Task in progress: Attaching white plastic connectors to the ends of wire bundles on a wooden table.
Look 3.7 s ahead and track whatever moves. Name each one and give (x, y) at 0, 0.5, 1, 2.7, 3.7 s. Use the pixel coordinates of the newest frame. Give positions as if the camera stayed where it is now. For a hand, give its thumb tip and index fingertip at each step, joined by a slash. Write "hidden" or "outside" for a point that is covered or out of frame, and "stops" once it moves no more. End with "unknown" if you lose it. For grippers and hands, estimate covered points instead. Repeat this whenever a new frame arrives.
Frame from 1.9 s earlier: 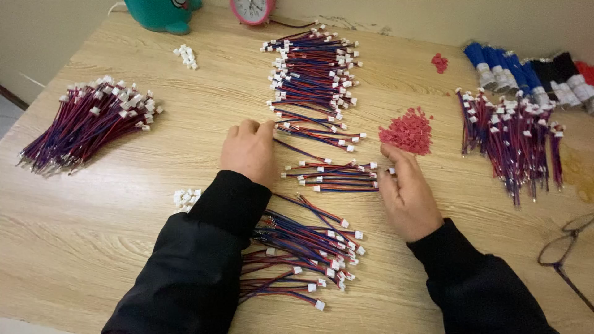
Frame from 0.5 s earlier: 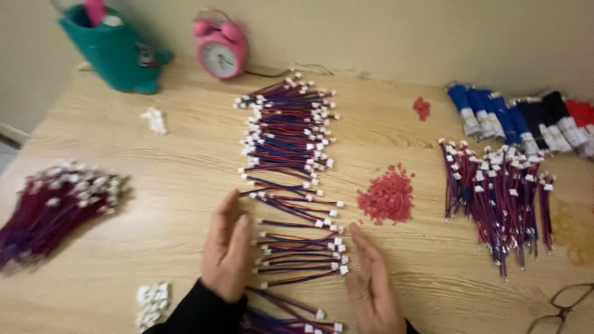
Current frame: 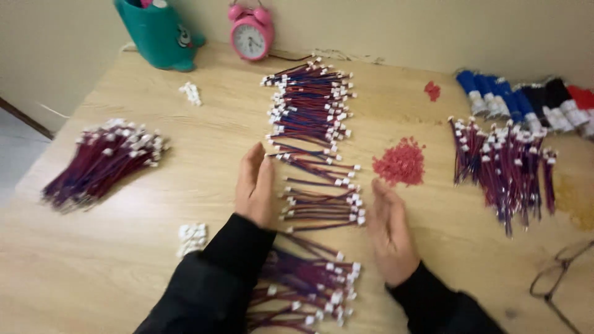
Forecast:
dark-framed eyeglasses: (561, 267) (561, 267) (561, 267) (300, 312) hidden
left hand: (266, 160)/(264, 143) (278, 123)/(273, 123) (266, 121)/(259, 116) (232, 308)/(252, 299) (216, 251)/(226, 237)
right hand: (369, 216)/(376, 192) (363, 160)/(368, 149) (374, 162)/(370, 145) outside/(408, 243) unknown

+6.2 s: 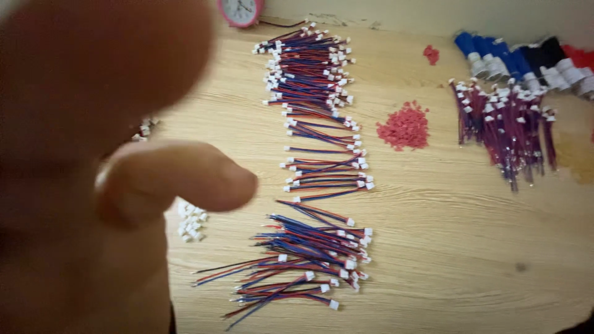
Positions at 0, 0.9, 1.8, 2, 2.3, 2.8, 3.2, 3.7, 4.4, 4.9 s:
loose pile of red and blue wires with connectors on one end: (306, 260) (306, 260) (306, 260) (306, 260) (306, 260) (306, 260) (316, 259) (332, 222) (331, 194) (331, 194)
bunch of wires with connectors on both ends: (327, 178) (327, 178) (327, 178) (327, 178) (327, 178) (323, 171) (314, 128) (334, 122) stops
small bunch of wires with connectors on both ends: (323, 135) (323, 135) (323, 135) (315, 128) (312, 113) (318, 117) (318, 117) hidden hidden hidden
single red and blue wire set with white connector: hidden hidden hidden hidden hidden hidden hidden hidden (329, 159) (339, 141)
left hand: (129, 123)/(173, 99) (296, 169)/(295, 155) (294, 151)/(299, 145) (293, 149)/(295, 146) (290, 143)/(292, 139) (284, 148)/(285, 130) (313, 246)/(317, 193) (347, 254)/(352, 207) (284, 176)/(283, 169) (321, 143)/(323, 130)
right hand: (548, 153)/(522, 111) (350, 170)/(347, 157) (344, 144)/(340, 141) (341, 140)/(332, 141) (337, 123)/(327, 124) (338, 199)/(334, 167) (331, 139)/(331, 131) (333, 158)/(326, 149) (350, 164)/(345, 157) (359, 147)/(358, 144)

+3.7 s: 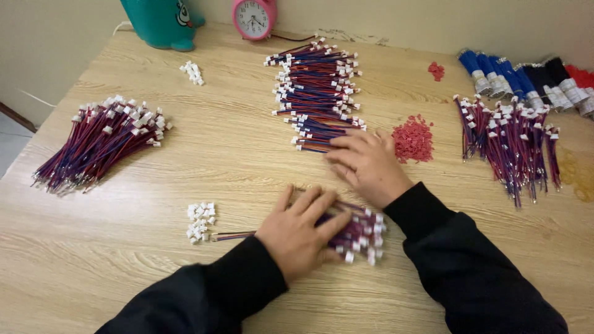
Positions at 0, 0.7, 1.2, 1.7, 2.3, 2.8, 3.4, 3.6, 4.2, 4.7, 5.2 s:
loose pile of red and blue wires with connectors on one end: (329, 227) (328, 200) stops
single red and blue wire set with white connector: hidden (328, 168) (338, 151) (346, 145) (350, 148) (352, 157) (347, 147) (347, 147) (349, 155) (344, 159) (345, 159)
left hand: (343, 260)/(349, 214) (284, 183)/(283, 176) (321, 152)/(323, 140) (317, 145)/(320, 145) (344, 151)/(350, 141) (340, 160)/(346, 157) (316, 149)/(319, 148) (317, 151)/(319, 149) (340, 157)/(342, 151) (333, 167)/(336, 160) (335, 163)/(342, 157)
right hand: (332, 167)/(325, 158) (348, 174)/(343, 166) (357, 157)/(356, 155) (382, 136)/(376, 136) (366, 152)/(355, 140) (355, 164)/(354, 134) (380, 141)/(380, 127) (379, 143)/(380, 127) (352, 157)/(354, 139) (355, 158)/(354, 141) (347, 166)/(348, 145)

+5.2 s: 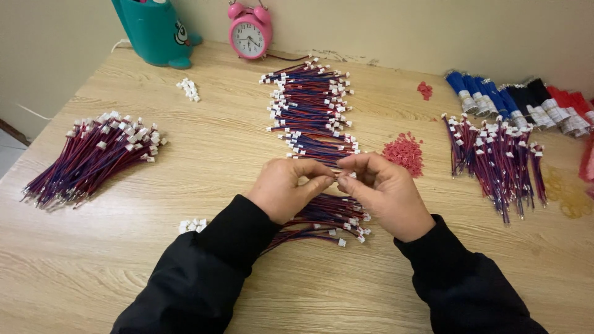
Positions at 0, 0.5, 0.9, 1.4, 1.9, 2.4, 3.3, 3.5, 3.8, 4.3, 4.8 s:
single red and blue wire set with white connector: (338, 175) (334, 175) (335, 165) (330, 176) (333, 174) (333, 173) (337, 174) (338, 168) (344, 164) (346, 168) (334, 172)
left hand: (328, 179)/(335, 173) (312, 178)/(316, 181) (306, 171)/(308, 172) (322, 174)/(323, 170) (324, 169)/(323, 167) (323, 168)/(323, 166) (322, 169)/(322, 167) (311, 162)/(313, 160) (308, 158)/(310, 159) (312, 160)/(316, 164) (321, 166)/(324, 169)
right hand: (340, 182)/(341, 161) (352, 172)/(351, 155) (367, 167)/(365, 152) (338, 181)/(333, 179) (344, 177)/(340, 175) (343, 178)/(342, 172) (357, 180)/(347, 170) (367, 183)/(356, 165) (379, 175)/(369, 157) (380, 174)/(372, 157) (347, 179)/(340, 171)

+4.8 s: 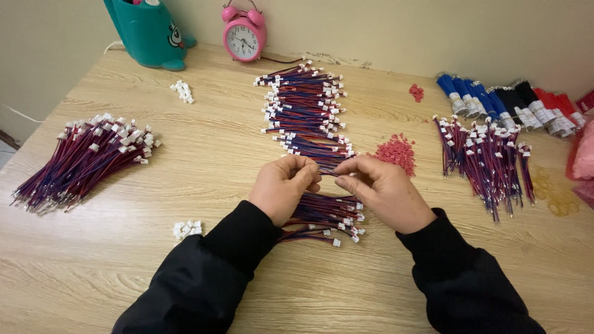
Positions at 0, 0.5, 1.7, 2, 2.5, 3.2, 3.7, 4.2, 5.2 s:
loose pile of red and blue wires with connectors on one end: (319, 218) (319, 218) (319, 218) (319, 218) (319, 218) (319, 218) (303, 220) (303, 230) (319, 248)
single red and blue wire set with white connector: (328, 173) (330, 173) (336, 173) (330, 175) (329, 172) (330, 175) (309, 199) (307, 197) (312, 187)
small heap of white plastic connectors: (187, 229) (187, 229) (187, 229) (187, 229) (187, 229) (187, 229) (197, 238) (201, 210) (205, 186)
left hand: (315, 167)/(318, 170) (318, 168)/(321, 167) (322, 167)/(324, 167) (322, 168)/(324, 169) (321, 162)/(323, 164) (200, 198)/(196, 170) (215, 255)/(214, 216) (211, 207)/(212, 201) (222, 210)/(216, 205)
right hand: (341, 179)/(334, 172) (341, 173)/(337, 170) (348, 176)/(339, 164) (340, 179)/(332, 176) (335, 170)/(332, 170) (331, 170)/(332, 177) (313, 201)/(317, 201) (310, 218)/(306, 218) (320, 185)/(314, 184)

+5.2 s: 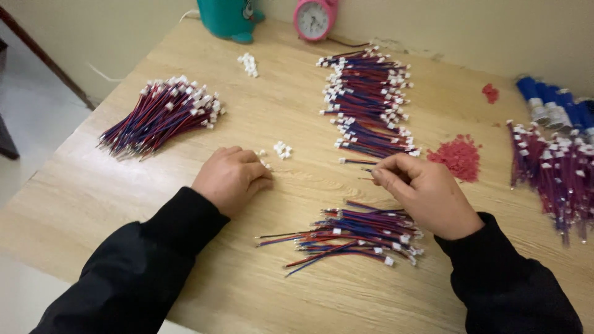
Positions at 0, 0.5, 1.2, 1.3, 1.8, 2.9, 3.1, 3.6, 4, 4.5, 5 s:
single red and blue wire set with white connector: (370, 173) (382, 161) (377, 161) stops
single white plastic connector: (268, 167) (366, 156) (369, 159) stops
left hand: (274, 182)/(269, 176) (366, 157)/(362, 146) (365, 159)/(366, 151) (365, 159)/(367, 152) (365, 161)/(367, 154) (361, 159)/(365, 155) (366, 162)/(367, 158) (362, 158)/(366, 154) (362, 159)/(366, 153) (363, 164)/(362, 152) (363, 164)/(364, 153)
right hand: (380, 172)/(372, 170) (390, 159)/(386, 159) (386, 163)/(382, 163) stops

